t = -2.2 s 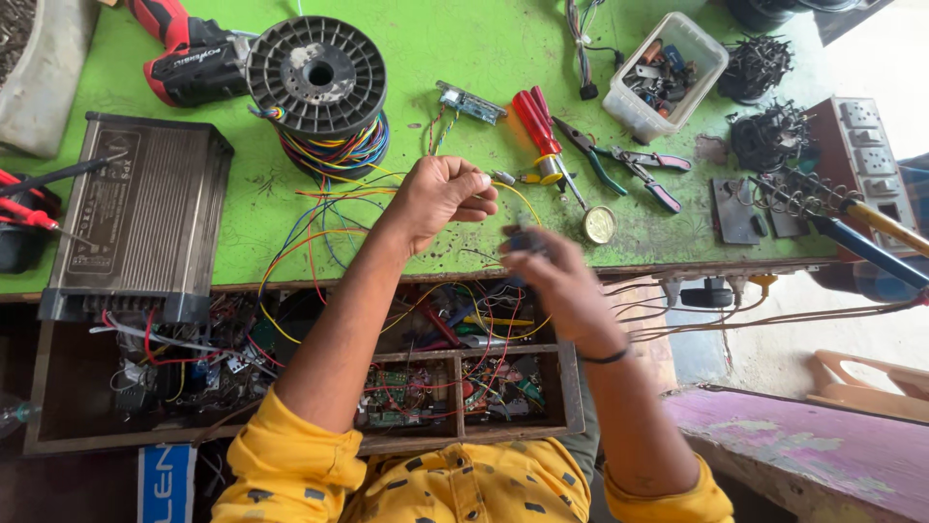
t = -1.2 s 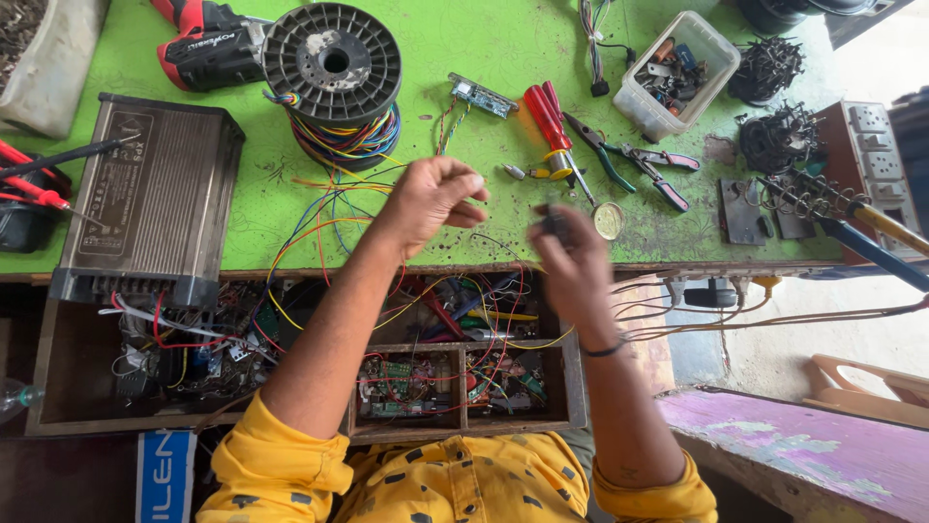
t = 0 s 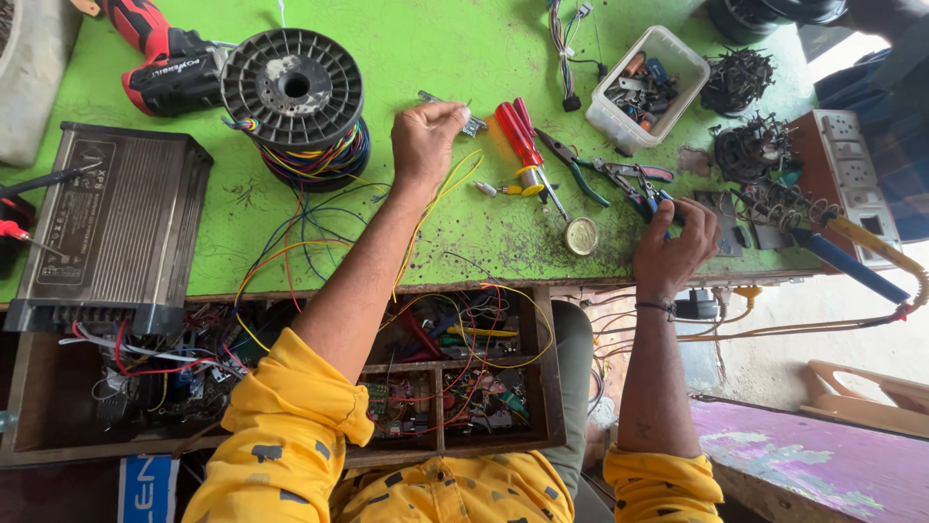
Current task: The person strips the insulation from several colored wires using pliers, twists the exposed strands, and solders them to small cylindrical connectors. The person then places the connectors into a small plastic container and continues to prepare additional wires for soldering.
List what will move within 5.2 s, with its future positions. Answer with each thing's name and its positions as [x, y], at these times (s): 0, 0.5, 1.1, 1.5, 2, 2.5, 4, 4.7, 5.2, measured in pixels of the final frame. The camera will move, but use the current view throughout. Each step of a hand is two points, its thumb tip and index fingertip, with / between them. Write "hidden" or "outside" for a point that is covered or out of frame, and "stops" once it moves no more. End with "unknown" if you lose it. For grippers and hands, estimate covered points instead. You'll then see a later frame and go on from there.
small round flux tin: [581, 235] [581, 235] [599, 229] [549, 247] [546, 235] stops
small metal RCA plug: [482, 186] [482, 186] [482, 186] [482, 186] [482, 186] [482, 186] [482, 186] [486, 201] [489, 210]
small white connector cap: [489, 190] [489, 190] [489, 190] [489, 190] [489, 190] [489, 190] [489, 190] [485, 201] [482, 208]
thin yellow wire: [447, 183] [429, 210] stops
thin black wire: hidden hidden [399, 313] [410, 324] [391, 347] [400, 331] [415, 326] hidden hidden
left hand: [477, 91]/[476, 86] [424, 139]/[432, 148] [400, 313]/[405, 309] [404, 308]/[414, 307] [382, 325]/[391, 321] [391, 342]/[400, 340] [411, 338]/[420, 339] [488, 198]/[479, 172] [493, 203]/[483, 206]
right hand: [666, 195]/[673, 201] [671, 202]/[675, 203] [587, 230]/[629, 200] [557, 255]/[579, 231] [576, 373]/[576, 350] [532, 417]/[534, 405] [531, 401]/[518, 355] [506, 192]/[505, 162] [498, 211]/[493, 205]

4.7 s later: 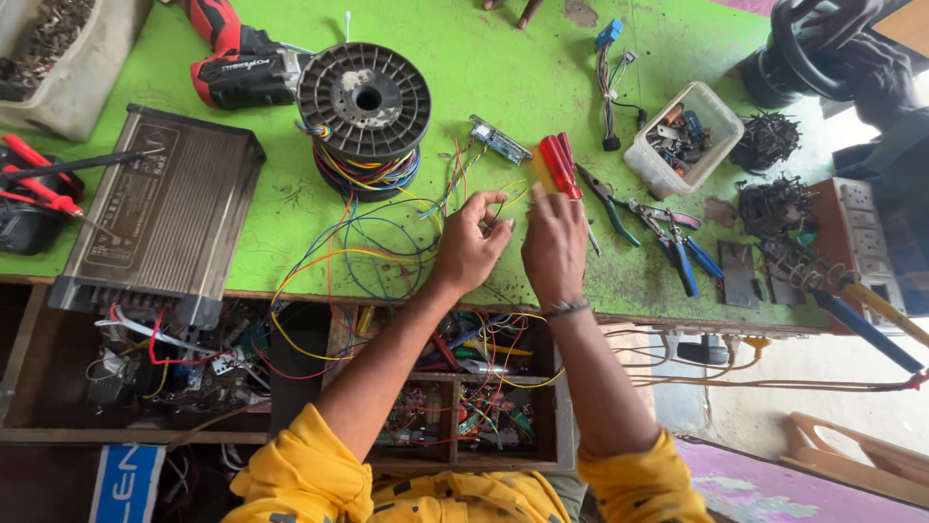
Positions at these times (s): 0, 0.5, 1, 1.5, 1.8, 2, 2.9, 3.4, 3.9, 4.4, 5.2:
red-and-black wire stripper: [663, 224] [663, 224] [663, 224] [663, 224] [663, 224] [663, 224] [663, 224] [653, 202] [619, 310] [516, 361] [518, 380]
small metal RCA plug: [520, 225] [520, 235] [521, 242] [529, 242] [522, 225] stops
thin black wire: hidden hidden hidden hidden hidden hidden [444, 378] [446, 362] [498, 322] [496, 346] [499, 353]
left hand: [518, 222]/[511, 197] [522, 228]/[510, 230] [522, 226]/[501, 234] [510, 205]/[492, 228] [521, 210]/[499, 197] [506, 217]/[504, 213] [438, 398]/[444, 394] [438, 366]/[444, 359] [490, 331]/[493, 329] [492, 354]/[495, 349] [499, 357]/[495, 353]
right hand: [532, 219]/[535, 189] [524, 236]/[518, 229] [515, 247]/[517, 232] [519, 244]/[522, 235] [509, 240]/[520, 225] [570, 261]/[573, 249] [656, 256]/[706, 227] [642, 224]/[657, 185] [592, 324]/[592, 320] [504, 378]/[515, 343] [512, 391]/[516, 388]

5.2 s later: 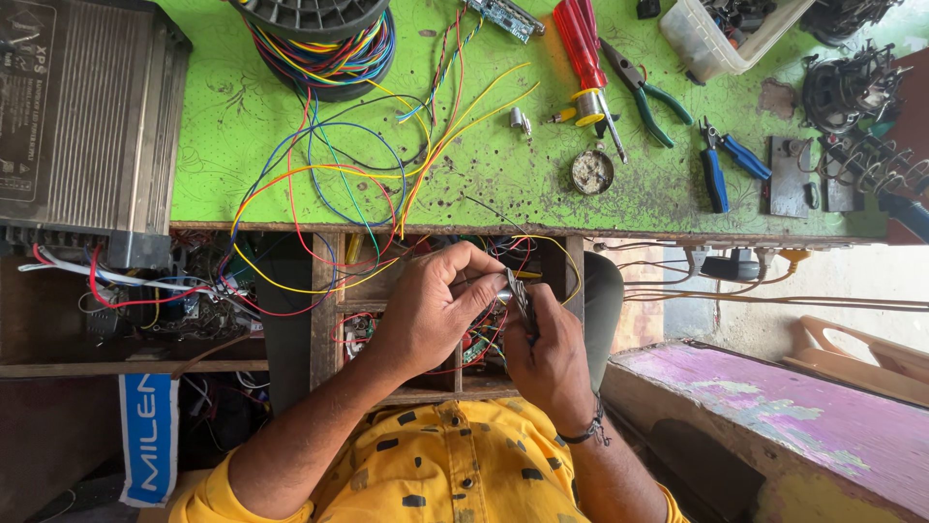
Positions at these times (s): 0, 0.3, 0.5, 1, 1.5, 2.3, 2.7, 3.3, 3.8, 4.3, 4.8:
red-and-black wire stripper: [523, 305] [521, 307] [520, 316] [666, 160] [684, 175] stops
small round flux tin: [591, 171] [591, 171] [591, 171] [591, 171] [579, 222] [505, 298] [503, 299] [577, 154] hidden hidden hidden
small metal RCA plug: [525, 126] [525, 126] [525, 126] [525, 126] [525, 126] [525, 126] [525, 126] [525, 126] [519, 134] [513, 140] [514, 139]
thin black wire: [502, 275] [502, 277] [503, 283] [481, 259] [494, 269] [481, 279] [480, 281] [475, 256] [482, 153] stops
left hand: [502, 280]/[497, 275] [499, 283]/[494, 279] [498, 288]/[498, 289] [472, 269]/[477, 264] [490, 284]/[480, 278] [476, 293]/[470, 288] [477, 290]/[467, 285] [469, 255]/[467, 249] [470, 156]/[470, 154] stops
right hand: [518, 313]/[522, 311] [513, 320]/[517, 318] [511, 337]/[511, 331] [631, 166]/[680, 145] [547, 243]/[593, 190] [483, 333]/[527, 268] [482, 333]/[525, 270] [567, 148]/[571, 106] [529, 143]/[524, 108] [522, 139]/[520, 130] [515, 156]/[512, 141]

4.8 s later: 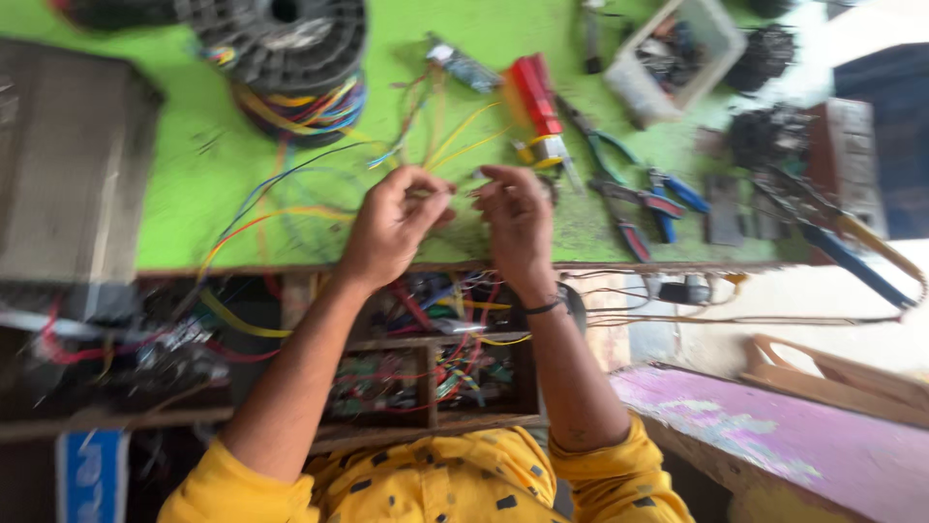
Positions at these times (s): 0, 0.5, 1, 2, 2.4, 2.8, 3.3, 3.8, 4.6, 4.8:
small metal RCA plug: [478, 180] [479, 189] [479, 197] [448, 211] [447, 213] [452, 212] [451, 214] [444, 216] stops
thin black wire: [450, 192] [410, 202] [444, 210] [434, 212] [433, 214] [438, 214] [437, 222] [429, 220] stops
left hand: [440, 199]/[441, 196] [398, 195]/[393, 200] [431, 216]/[431, 206] [431, 218]/[427, 216] [429, 220]/[423, 216] [432, 220]/[429, 216] [434, 231]/[431, 222] [426, 227]/[425, 218] stops
right hand: [479, 194]/[476, 181] [436, 218]/[435, 208] [494, 189]/[491, 192] [465, 205]/[464, 211] [461, 206]/[461, 210] [459, 213]/[457, 205] [456, 215]/[453, 206] [451, 216]/[447, 208] [446, 224]/[443, 213] [446, 224]/[442, 212]

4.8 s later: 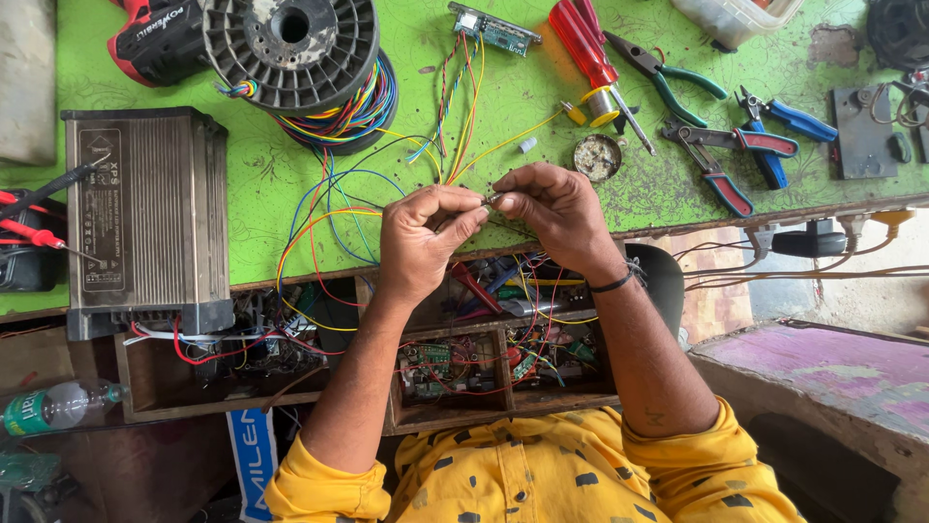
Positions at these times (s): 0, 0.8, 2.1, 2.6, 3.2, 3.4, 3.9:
right hand: [506, 201]/[500, 189] [550, 192]/[550, 183] [499, 218]/[493, 202] stops

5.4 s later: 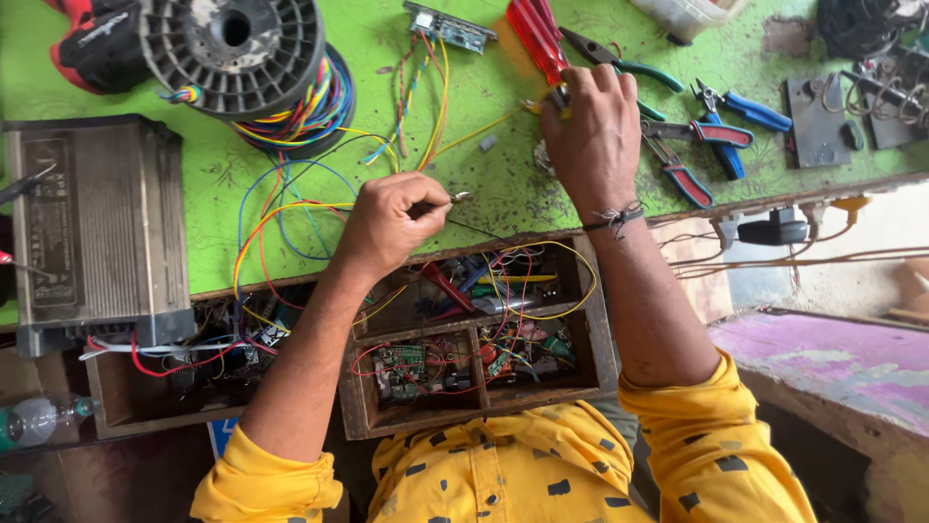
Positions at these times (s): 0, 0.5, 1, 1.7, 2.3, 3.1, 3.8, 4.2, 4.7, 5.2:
small yellow solder spool: [560, 99] [631, 185] [613, 178] stops
blue-handled soldering iron: hidden hidden hidden outside [700, 227] [669, 211] [741, 242] [791, 277] [779, 267] [776, 263]
right hand: [549, 110]/[572, 71] [630, 190]/[648, 168] [643, 201]/[647, 166] outside [699, 215]/[705, 214] [661, 196]/[670, 189] [748, 226]/[753, 222] [821, 261]/[823, 271] [808, 252]/[807, 260] [804, 247]/[801, 256]

